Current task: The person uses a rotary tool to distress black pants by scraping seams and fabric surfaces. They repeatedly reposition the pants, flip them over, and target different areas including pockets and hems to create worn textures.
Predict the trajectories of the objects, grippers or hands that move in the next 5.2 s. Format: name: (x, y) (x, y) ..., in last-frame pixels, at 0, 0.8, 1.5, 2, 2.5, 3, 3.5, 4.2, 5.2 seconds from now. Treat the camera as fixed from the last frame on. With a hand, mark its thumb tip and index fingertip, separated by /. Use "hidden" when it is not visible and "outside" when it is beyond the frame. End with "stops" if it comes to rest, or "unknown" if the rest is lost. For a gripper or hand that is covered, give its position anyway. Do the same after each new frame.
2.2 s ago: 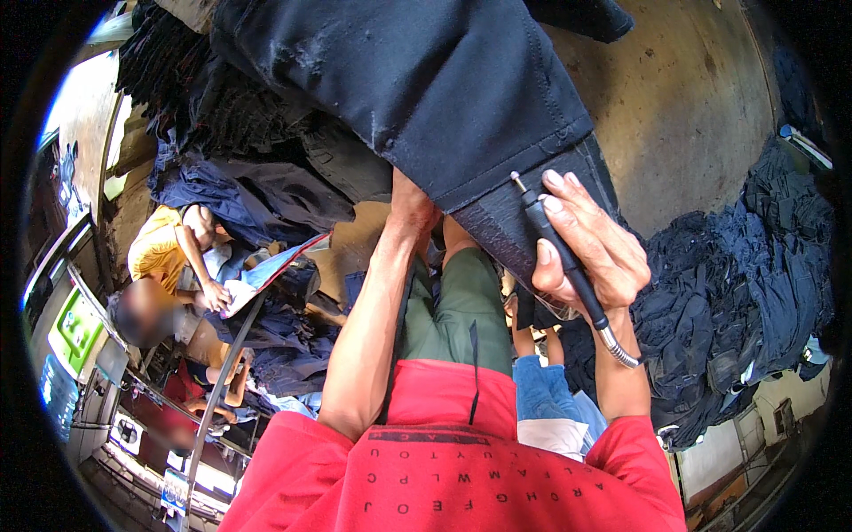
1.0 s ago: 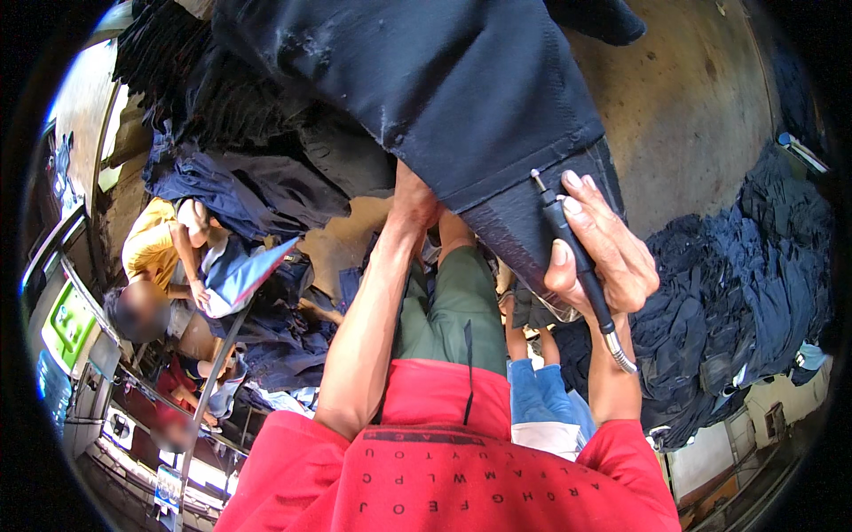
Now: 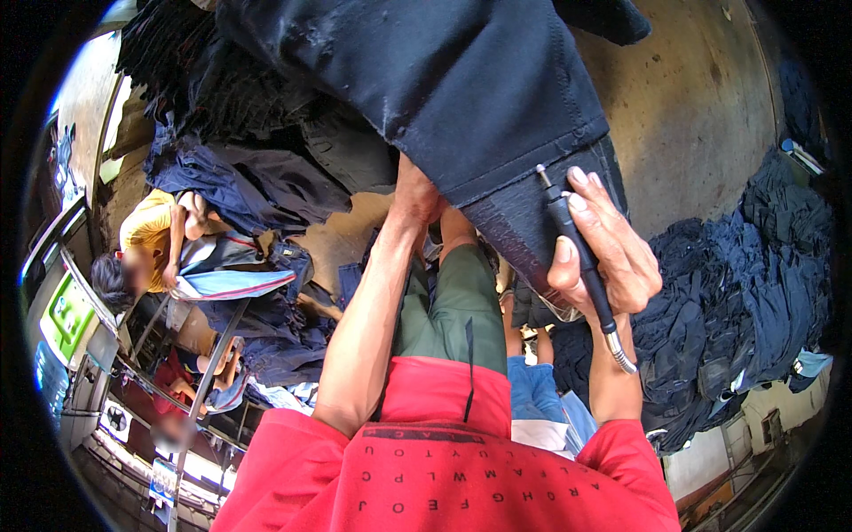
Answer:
rotary tool with black handle: (582, 257) (566, 258) (667, 247) (608, 187) (643, 309) (611, 395) (569, 394) (528, 386) (516, 395)
black pants with red sticker: (437, 80) (433, 77) (422, 26) (472, 22) (576, 218) (577, 308) (355, 342) (346, 149) (353, 144)
left hand: (453, 130)/(444, 112) (444, 127)/(440, 117) (390, 130)/(373, 105) outside (577, 36)/(521, 53) (561, 345)/(574, 321) (395, 255)/(391, 244) (327, 163)/(315, 128) (333, 119)/(321, 103)
right hand: (566, 229)/(572, 193) (550, 233)/(553, 200) (680, 192)/(670, 160) (596, 110)/(631, 107) (659, 274)/(670, 266) (636, 377)/(639, 370) (579, 375)/(586, 363) (533, 369)/(535, 358) (523, 372)/(524, 368)

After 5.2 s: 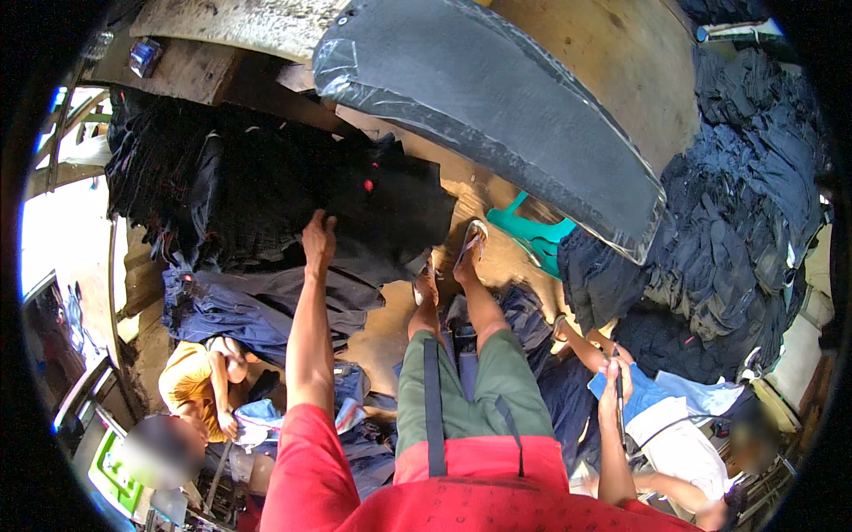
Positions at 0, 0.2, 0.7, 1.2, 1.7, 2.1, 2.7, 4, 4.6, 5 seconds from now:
rotary tool with black handle: (619, 386) (613, 380) (616, 246) (671, 284) (647, 268) (652, 255) (660, 243) (687, 236) (637, 95) (640, 158)
black pants with red sticker: (379, 206) (406, 235) (406, 235) (406, 235) (406, 235) (406, 235) (406, 235) hidden hidden hidden
black pants with red sticker: (599, 277) (599, 277) (623, 249) (652, 240) (657, 263) (649, 259) (638, 265) (618, 265) (495, 126) (499, 138)
left hand: (338, 215)/(320, 207) (343, 232)/(317, 211) (460, 340)/(452, 311) (643, 320)/(669, 281) (601, 294)/(612, 259) (577, 278)/(554, 270) (536, 268)/(515, 258) (593, 299)/(578, 288) (404, 122)/(355, 70) (509, 126)/(506, 50)
right hand: (614, 361)/(613, 359) (608, 358)/(606, 351) (604, 235)/(628, 225) (655, 263)/(673, 261) (634, 237)/(654, 236) (639, 230)/(658, 223) (646, 218)/(664, 211) (659, 205)/(672, 194) (575, 56)/(598, 38) (617, 109)/(620, 105)

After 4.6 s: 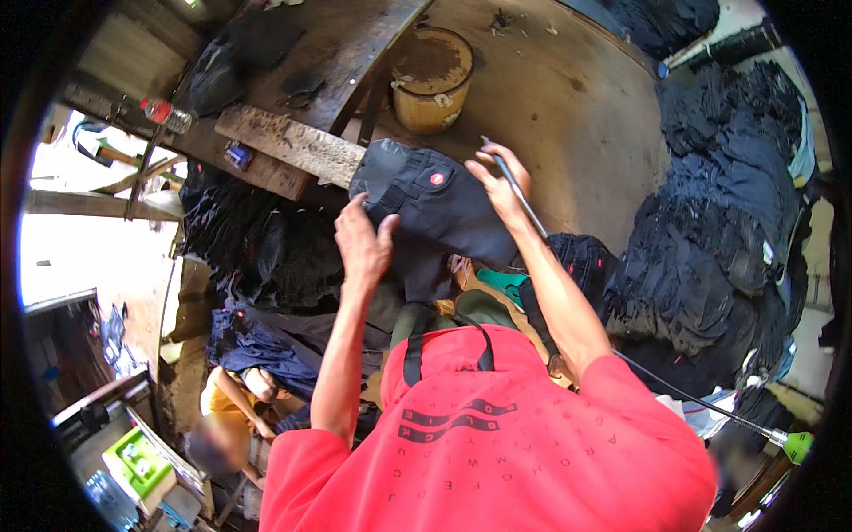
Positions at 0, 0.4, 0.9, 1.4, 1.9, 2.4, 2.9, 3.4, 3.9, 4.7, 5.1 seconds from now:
rotary tool with black handle: (511, 180) (521, 215) (470, 215) (461, 217) (464, 218) (468, 216) (469, 214) (471, 212) (474, 211) (477, 207) (478, 204)
black pants with red sticker: (439, 213) (447, 216) (448, 208) (446, 193) (447, 192) (447, 191) (449, 191) (447, 202) stops
left hand: (391, 218)/(369, 196) (443, 213)/(438, 174) (438, 209)/(429, 164) (437, 211)/(426, 166) (440, 207)/(425, 162) (441, 206)/(423, 160) stops
right hand: (471, 169)/(486, 153) (501, 191)/(508, 187) (460, 211)/(457, 193) (456, 215)/(453, 198) (458, 214)/(452, 196) (462, 214)/(458, 194) (462, 212)/(459, 194) (464, 211)/(462, 192) (467, 209)/(465, 190) (469, 204)/(471, 186) (469, 200)/(473, 185)

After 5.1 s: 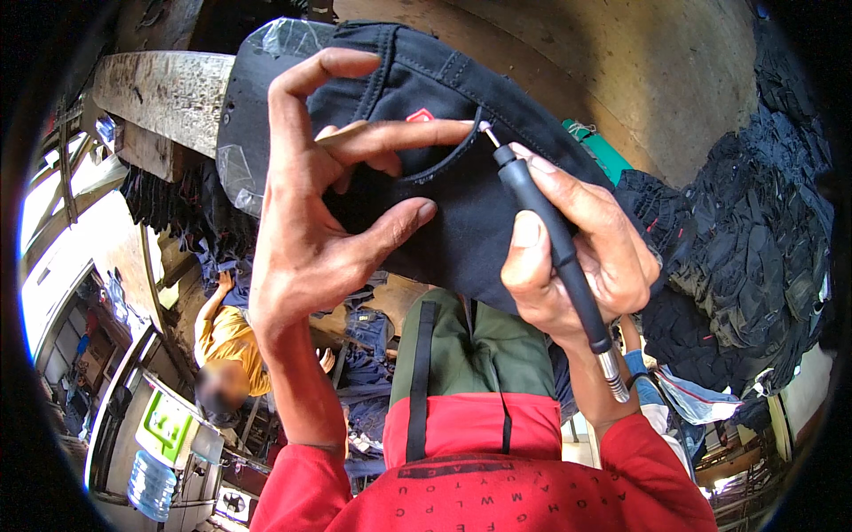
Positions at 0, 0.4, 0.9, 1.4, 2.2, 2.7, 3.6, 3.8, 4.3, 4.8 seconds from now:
rotary tool with black handle: (554, 233) (551, 241) (539, 257) (528, 265) (530, 264) (668, 273) (507, 123) (476, 92) (520, 66) (516, 73)
black pants with red sticker: (473, 193) (470, 196) (461, 196) (461, 211) (457, 206) (478, 212) (321, 175) (296, 137) (295, 132) (312, 152)
left hand: (439, 208)/(362, 63) (437, 208)/(360, 63) (442, 204)/(363, 57) (451, 204)/(362, 52) (442, 205)/(361, 53) (436, 229)/(268, 104) (287, 97)/(294, 62) (279, 20)/outside (262, 47)/(247, 28) (301, 34)/(287, 4)
right hand: (530, 206)/(548, 157) (530, 216)/(544, 166) (513, 234)/(513, 184) (504, 239)/(500, 189) (502, 236)/(500, 187) (643, 210)/(657, 190) (421, 118)/(466, 76) (395, 79)/(436, 37) (408, 40)/(436, 14) (412, 68)/(457, 30)

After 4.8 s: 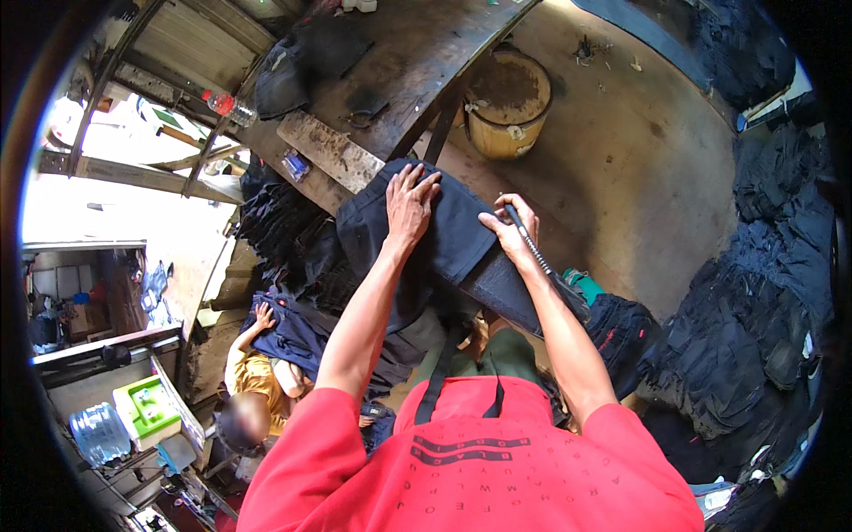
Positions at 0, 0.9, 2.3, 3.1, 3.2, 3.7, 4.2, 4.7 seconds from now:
rotary tool with black handle: (518, 223) (528, 232) (458, 213) (463, 220) (465, 221) (460, 208) stops
black pants with red sticker: (433, 239) (428, 239) (419, 220) stops
left hand: (442, 188)/(438, 171) (435, 180)/(424, 174) (423, 184)/(418, 180) stops
right hand: (481, 216)/(499, 204) (490, 226)/(509, 209) (449, 210)/(444, 193) (460, 216)/(452, 200) (461, 218)/(452, 201) (451, 205)/(446, 189) (456, 203)/(450, 185) (458, 204)/(452, 186)

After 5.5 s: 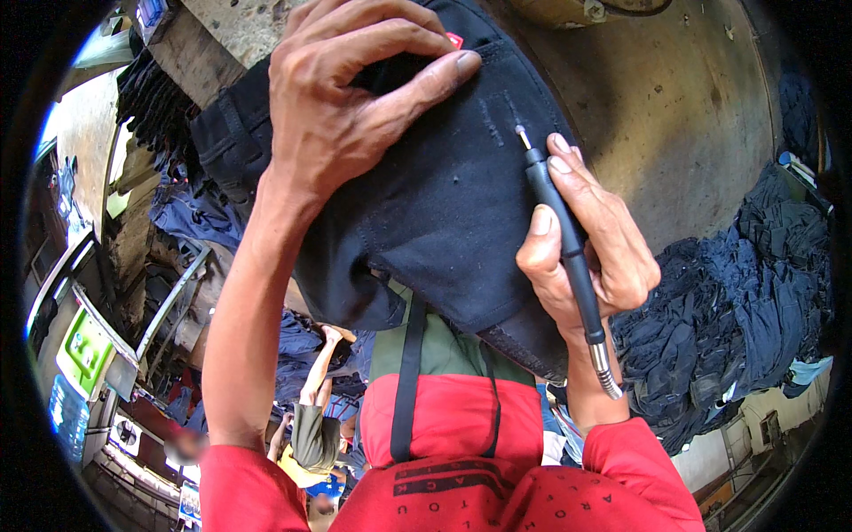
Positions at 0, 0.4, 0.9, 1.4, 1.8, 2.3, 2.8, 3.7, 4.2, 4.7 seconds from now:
rotary tool with black handle: (564, 233) (566, 243) (567, 238) (539, 231) (544, 246) (561, 251) (551, 228) (562, 244) (565, 260) (566, 258)
left hand: (449, 65)/(448, 46) (469, 67)/(455, 55) (463, 65)/(452, 51) (468, 66)/(452, 53) (466, 66)/(452, 53) (460, 63)/(448, 51) stops
right hand: (550, 202)/(560, 152) (551, 216)/(555, 165) (556, 211)/(563, 160) (528, 205)/(527, 156) (533, 220)/(531, 171) (542, 218)/(541, 173) (534, 192)/(537, 146) (549, 215)/(553, 167) (550, 236)/(553, 187) (553, 230)/(560, 183)

